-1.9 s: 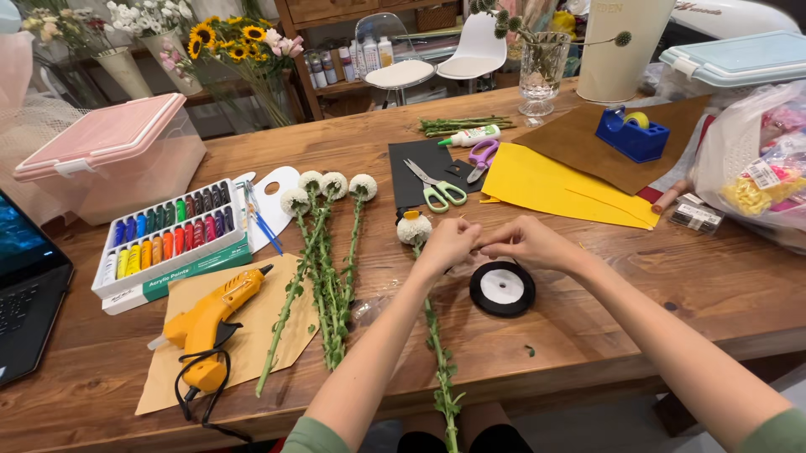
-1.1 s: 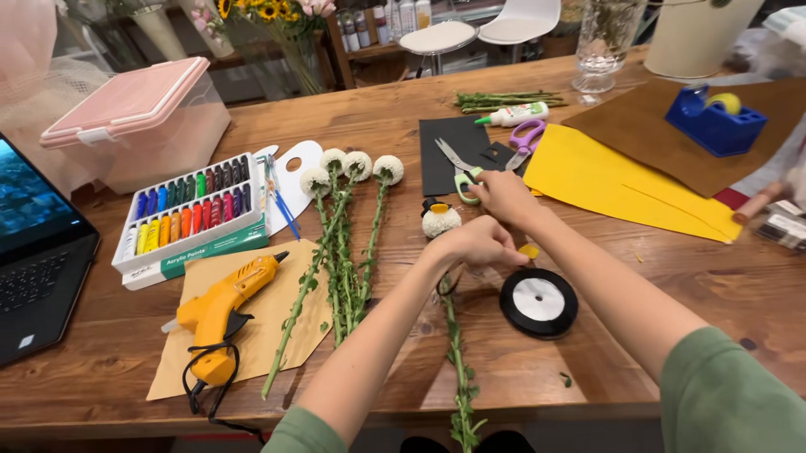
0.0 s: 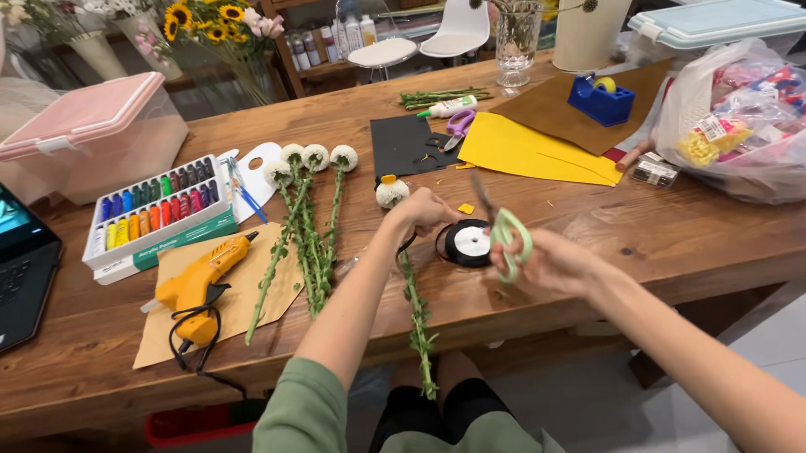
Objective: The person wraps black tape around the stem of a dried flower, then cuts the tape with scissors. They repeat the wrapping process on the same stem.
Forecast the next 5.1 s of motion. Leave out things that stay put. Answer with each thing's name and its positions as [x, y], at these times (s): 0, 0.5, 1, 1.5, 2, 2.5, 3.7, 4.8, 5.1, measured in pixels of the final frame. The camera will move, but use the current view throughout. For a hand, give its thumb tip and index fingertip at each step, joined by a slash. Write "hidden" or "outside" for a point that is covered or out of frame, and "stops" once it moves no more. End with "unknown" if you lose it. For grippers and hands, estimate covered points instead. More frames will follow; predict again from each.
green-handled scissors: [501, 230] [512, 281] [518, 276] [513, 268] [511, 269] [517, 275] [518, 214] stops
strip of black ribbon: [440, 234] [441, 229] [468, 228] [468, 232] [472, 233] [449, 228] [435, 190] [416, 195] [418, 208]
left hand: [460, 218]/[457, 220] [451, 208]/[436, 209] [475, 221]/[457, 230] [474, 228]/[463, 234] [477, 224]/[474, 230] [464, 214]/[460, 222] [418, 188]/[425, 202] [409, 171]/[430, 181] [398, 173]/[405, 189]
right hand: [506, 247]/[492, 243] [519, 241]/[486, 285] [520, 236]/[487, 277] [515, 234]/[487, 272] [509, 235]/[486, 271] [500, 245]/[497, 277] [475, 164]/[470, 171] [436, 187]/[428, 194] [443, 184]/[437, 192]

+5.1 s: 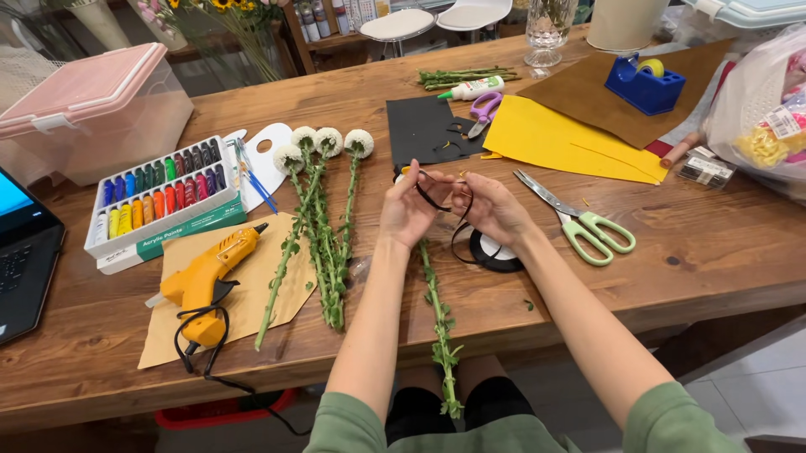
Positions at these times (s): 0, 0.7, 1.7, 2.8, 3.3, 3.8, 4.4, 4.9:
strip of black ribbon: [437, 201] [457, 178] [446, 191] [450, 199] [444, 198] [438, 200] [452, 193] [455, 186]
left hand: [415, 160]/[424, 179] [449, 173]/[455, 167] [441, 194]/[430, 184] [448, 198]/[448, 182] [446, 189]/[447, 185] [443, 190]/[445, 185] [446, 190]/[441, 176] [454, 194]/[455, 183]
right hand: [466, 174]/[459, 183] [473, 173]/[463, 172] [452, 193]/[447, 186] [448, 203]/[451, 188] [444, 205]/[449, 189] [444, 203]/[443, 190] [452, 192]/[445, 196] [457, 189]/[453, 186]

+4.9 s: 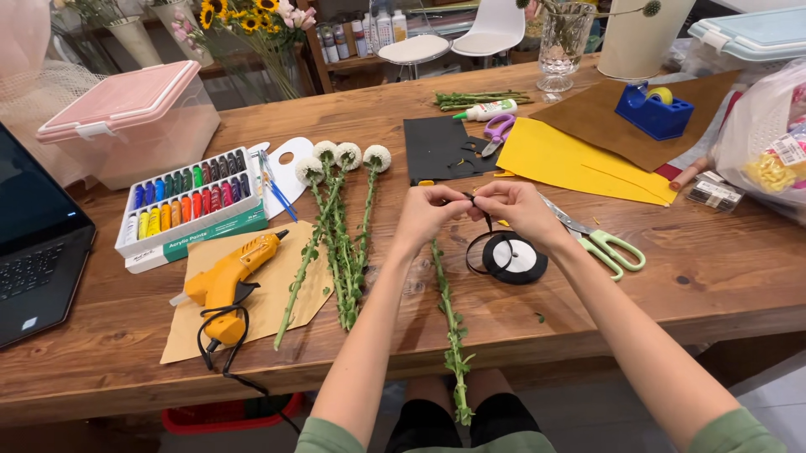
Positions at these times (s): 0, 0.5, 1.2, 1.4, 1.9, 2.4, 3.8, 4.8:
left hand: [469, 206]/[470, 197] [466, 200]/[469, 191] [467, 203]/[470, 194] [467, 202]/[469, 192] [469, 196]/[471, 197] [447, 176]/[434, 198] [467, 194]/[467, 210] [470, 189]/[472, 185]
right hand: [473, 201]/[469, 199] [472, 201]/[468, 196] [478, 203]/[472, 188] [475, 201]/[470, 191] [481, 197]/[475, 193] [493, 190]/[488, 183] [477, 208]/[468, 221] [492, 192]/[482, 196]

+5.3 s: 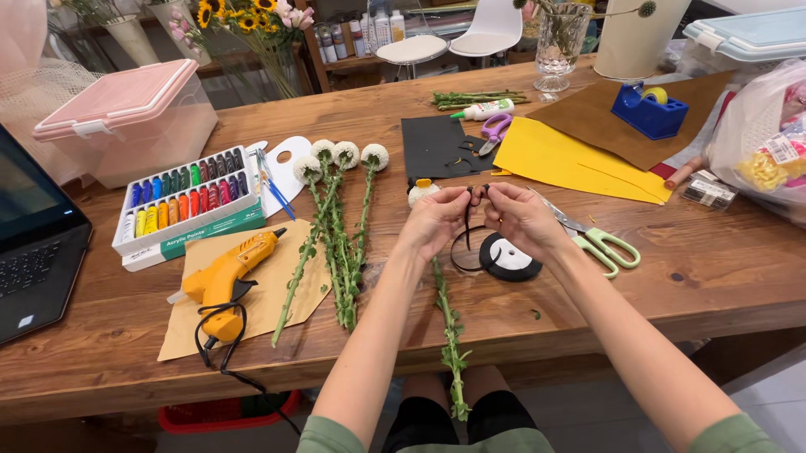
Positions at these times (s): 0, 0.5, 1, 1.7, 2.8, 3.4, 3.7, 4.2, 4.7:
strip of black ribbon: [471, 198] [474, 195] [470, 196] [467, 196] [466, 200] [464, 199] [469, 206] [467, 214] [470, 207]
left hand: [473, 193]/[473, 186] [475, 191]/[474, 184] [468, 190]/[466, 183] [459, 188]/[458, 182] [465, 191]/[462, 185] [461, 199]/[450, 191] [471, 211]/[453, 188] [474, 208]/[462, 188] [467, 204]/[461, 188]
right hand: [489, 189]/[481, 186] [483, 187]/[480, 179] [479, 193]/[476, 184] [499, 182]/[492, 177] [478, 197]/[473, 189] [470, 203]/[471, 193] [472, 212]/[472, 186] [473, 214]/[474, 202] [468, 213]/[470, 196]

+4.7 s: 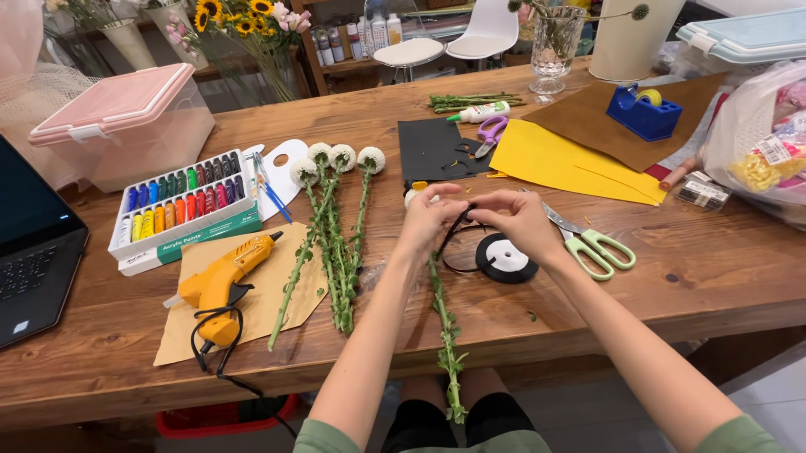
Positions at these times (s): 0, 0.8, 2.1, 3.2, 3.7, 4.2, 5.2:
left hand: [466, 206]/[459, 190] [464, 215]/[454, 186] [468, 204]/[470, 199] [472, 200]/[471, 193] [466, 206]/[465, 205] [468, 211]/[468, 209] [473, 222]/[475, 215]
right hand: [467, 215]/[469, 198] [471, 210]/[470, 203] [478, 198]/[471, 200] [474, 196]/[472, 191] [486, 191]/[482, 192] [495, 192]/[491, 194] [475, 218]/[471, 216]

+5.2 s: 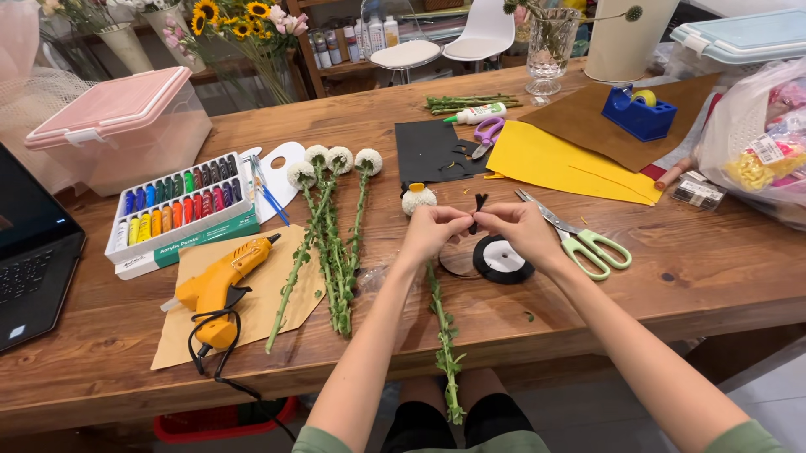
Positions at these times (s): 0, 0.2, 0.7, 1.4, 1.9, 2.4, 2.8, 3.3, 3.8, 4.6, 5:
left hand: [472, 221]/[474, 214] [471, 223]/[472, 220] [469, 227]/[472, 225] [477, 208]/[474, 201] [472, 210]/[467, 201] [461, 208]/[459, 206] [475, 207]/[461, 191] [472, 218]/[471, 211] [477, 224]/[475, 216] [475, 219]/[474, 212] [466, 215]/[467, 212]
right hand: [474, 217]/[470, 215] [475, 216]/[470, 217] [479, 212]/[476, 219] [476, 218]/[467, 223] [475, 222]/[468, 221] [476, 224]/[471, 223] [478, 228]/[473, 229] [477, 235]/[468, 219] [479, 234]/[477, 184] [480, 219]/[474, 212] [481, 214]/[476, 210]

